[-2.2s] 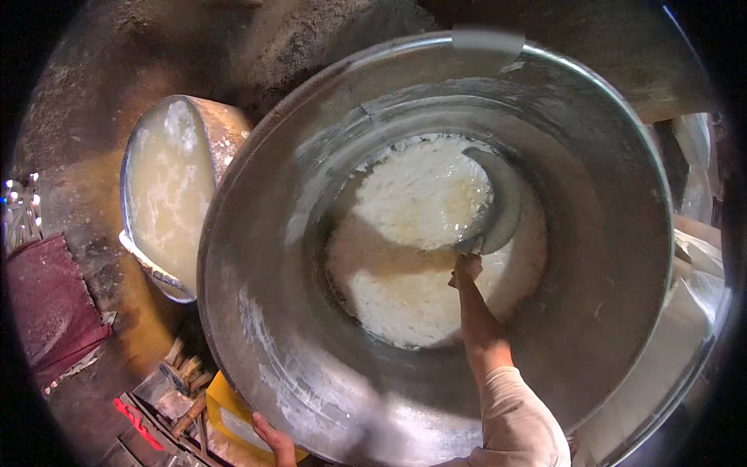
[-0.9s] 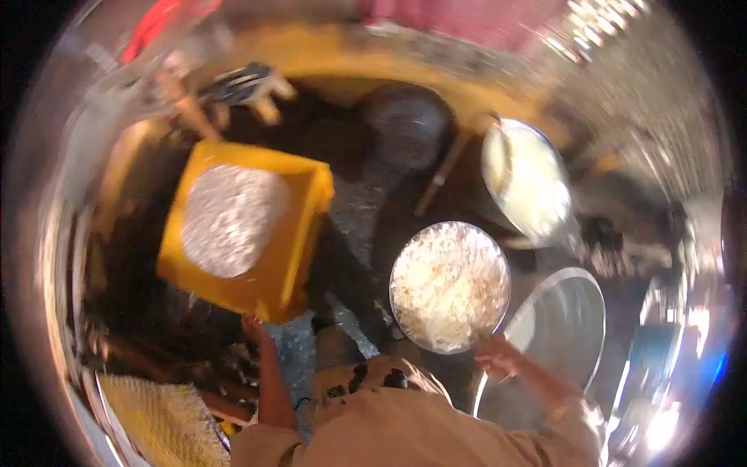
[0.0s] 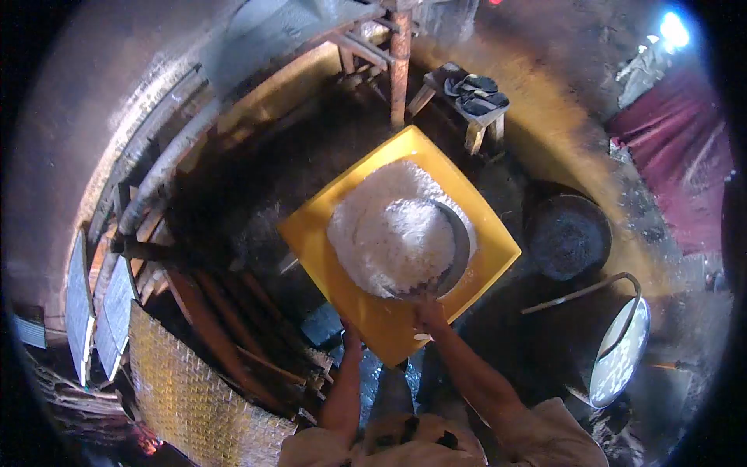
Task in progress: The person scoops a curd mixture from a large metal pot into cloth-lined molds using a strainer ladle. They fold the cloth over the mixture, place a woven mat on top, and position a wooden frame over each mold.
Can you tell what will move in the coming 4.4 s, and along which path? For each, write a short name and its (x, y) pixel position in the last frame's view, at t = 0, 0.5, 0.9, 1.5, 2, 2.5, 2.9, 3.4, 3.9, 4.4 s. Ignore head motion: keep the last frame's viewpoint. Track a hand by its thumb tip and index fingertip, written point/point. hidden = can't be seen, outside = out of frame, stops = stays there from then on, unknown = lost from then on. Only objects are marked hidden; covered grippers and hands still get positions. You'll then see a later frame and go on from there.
round metal ladle with wooden handle: (423, 249) (610, 329) outside (482, 449) (509, 446) outside (539, 422) (393, 273) (471, 276) (581, 448)
left hand: (354, 319)/(360, 323) (469, 363)/(465, 354) (560, 447)/(555, 444) (564, 443)/(555, 429) (547, 433)/(539, 423) (522, 443)/(522, 438) (354, 385)/(348, 380) (336, 373)/(339, 371) (372, 397)/(371, 393) (564, 460)/(558, 455)
right hand: (414, 306)/(417, 300) (574, 388)/(585, 381) outside (462, 455)/(459, 457) (483, 462)/(481, 465) outside outside/(519, 465) (384, 350)/(388, 345) (453, 333)/(463, 333) outside

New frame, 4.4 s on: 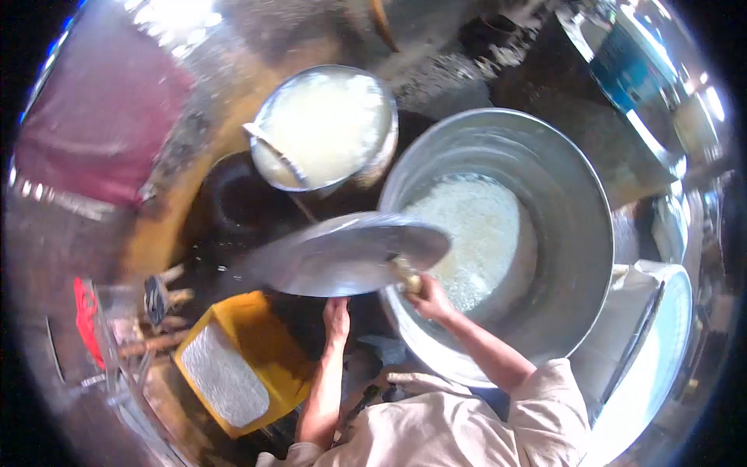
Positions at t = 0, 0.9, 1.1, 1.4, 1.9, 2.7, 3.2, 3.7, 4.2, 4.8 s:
round metal ladle with wooden handle: (348, 255) (440, 222) (430, 231) (443, 240) (448, 272) (236, 379) (222, 370) (267, 312) (519, 227) (472, 278)
left hand: (339, 294)/(344, 292) (368, 272)/(362, 284) (368, 281)/(362, 290) (386, 259)/(384, 267) (297, 344)/(304, 337) (263, 456)/(266, 452) (249, 451)/(249, 446) (295, 350)/(302, 344) (359, 283)/(348, 286) (363, 279)/(353, 284)
right hand: (408, 295)/(412, 283) (455, 251)/(454, 250) (450, 263)/(448, 260) (474, 280)/(473, 278) (522, 318)/(525, 316) (269, 397)/(273, 392) (248, 373)/(247, 363) (354, 329)/(354, 313) (547, 264)/(548, 255) (499, 281)/(500, 279)

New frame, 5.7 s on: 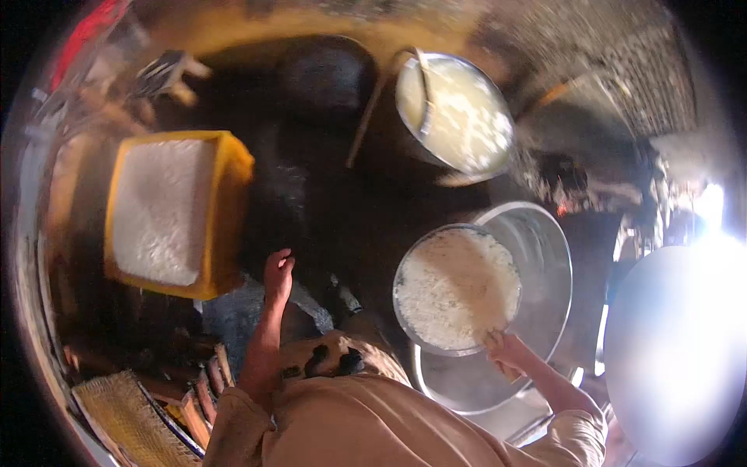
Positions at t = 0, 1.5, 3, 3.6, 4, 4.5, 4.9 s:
round metal ladle with wooden handle: (458, 290) (257, 106) (518, 308) (538, 266) (281, 215) (176, 229) (192, 193)
left hand: (291, 260)/(289, 252) (273, 282)/(258, 262) (501, 256)/(483, 253) (329, 278)/(308, 256) (192, 313)/(160, 304) (171, 318)/(137, 307) (177, 311)/(149, 302)
right hand: (491, 356)/(486, 341) (331, 203)/(346, 185) (499, 329)/(498, 330) (546, 339)/(544, 335) (328, 296)/(324, 283) (211, 264)/(217, 259) (228, 236)/(228, 229)

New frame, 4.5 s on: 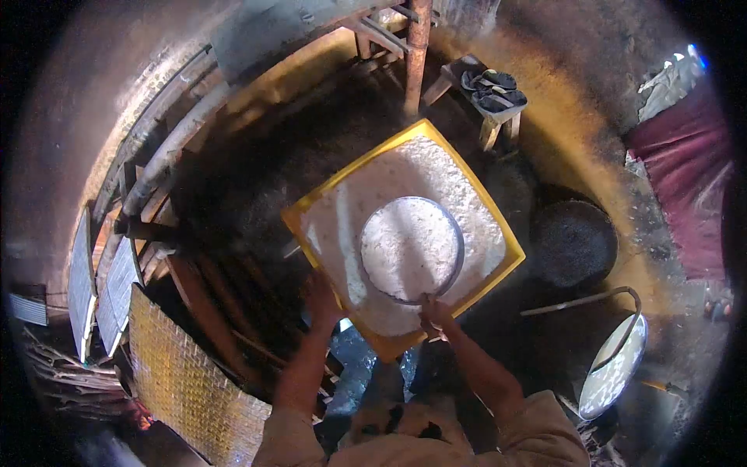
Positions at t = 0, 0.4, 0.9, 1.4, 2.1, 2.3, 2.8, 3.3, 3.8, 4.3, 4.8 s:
round metal ladle with wooden handle: (411, 250) (450, 242) (602, 433) outside (505, 450) (513, 456) outside (514, 382) (409, 262) (442, 262) (608, 414)
left hand: (348, 312)/(322, 271) (351, 305)/(333, 275) (525, 423)/(528, 413) (551, 447)/(547, 435) (549, 444)/(546, 430) (546, 440)/(540, 429) (533, 449)/(536, 438) (379, 353)/(363, 328) (356, 331)/(327, 294) (355, 333)/(330, 296) (504, 415)/(505, 404)
right hand: (419, 309)/(422, 306) (447, 302)/(450, 296) (561, 466)/(567, 460) (459, 457)/(456, 458) (490, 451)/(488, 450) (492, 461)/(492, 462) outside (491, 443)/(493, 436) (423, 329)/(426, 311) (449, 322)/(454, 302) (562, 452)/(573, 446)

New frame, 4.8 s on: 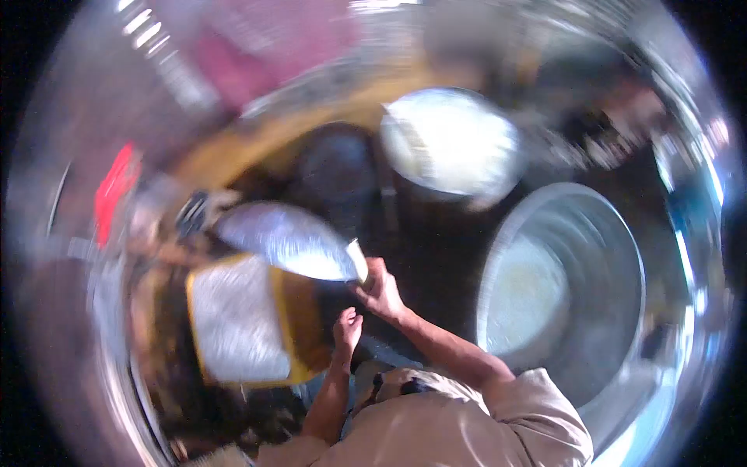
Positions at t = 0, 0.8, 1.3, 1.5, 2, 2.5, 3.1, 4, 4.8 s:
round metal ladle with wooden handle: (287, 241) (552, 332) (506, 306) (524, 295) (543, 278) (282, 336) (234, 362) (185, 312) (560, 307)
left hand: (357, 317)/(352, 310) (469, 258)/(450, 263) (462, 262)/(443, 267) (479, 259)/(462, 270) (370, 314)/(362, 303) (252, 411)/(229, 411) (238, 413)/(225, 412) (246, 383)/(232, 381) (440, 280)/(424, 282)
right hand: (355, 286)/(366, 266) (536, 346)/(534, 355) (495, 333)/(492, 335) (516, 333)/(516, 334) (581, 333)/(580, 331) (324, 381)/(326, 375) (260, 377)/(267, 373) (239, 347)/(243, 326) (576, 335)/(577, 326)

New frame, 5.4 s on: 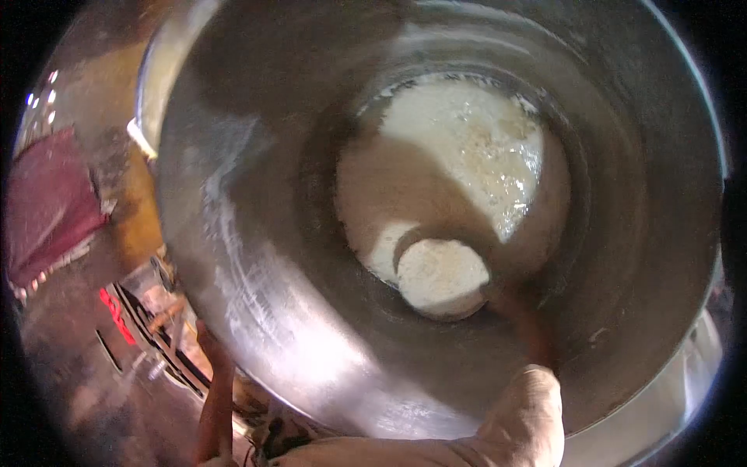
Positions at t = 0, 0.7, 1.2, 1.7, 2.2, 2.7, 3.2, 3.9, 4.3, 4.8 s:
round metal ladle with wooden handle: (442, 278) (293, 383) (194, 370) (223, 364) (230, 340) (209, 351) (206, 369) (115, 375) (433, 373) (535, 281)
left hand: (197, 324)/(206, 310) (198, 346)/(195, 333) (246, 401)/(241, 403) (253, 400)/(247, 399) (253, 399)/(250, 398) (249, 401)/(246, 402) (247, 391)/(248, 389) (210, 389)/(208, 381) (219, 406)/(233, 384) (219, 388)/(215, 365)
right hand: (482, 297)/(485, 284) outside (220, 425)/(220, 415) (237, 382)/(239, 380) (241, 354)/(239, 345) (214, 365)/(213, 353) (217, 378)/(224, 379) (145, 404)/(137, 396) (382, 422)/(386, 419) (487, 289)/(490, 292)

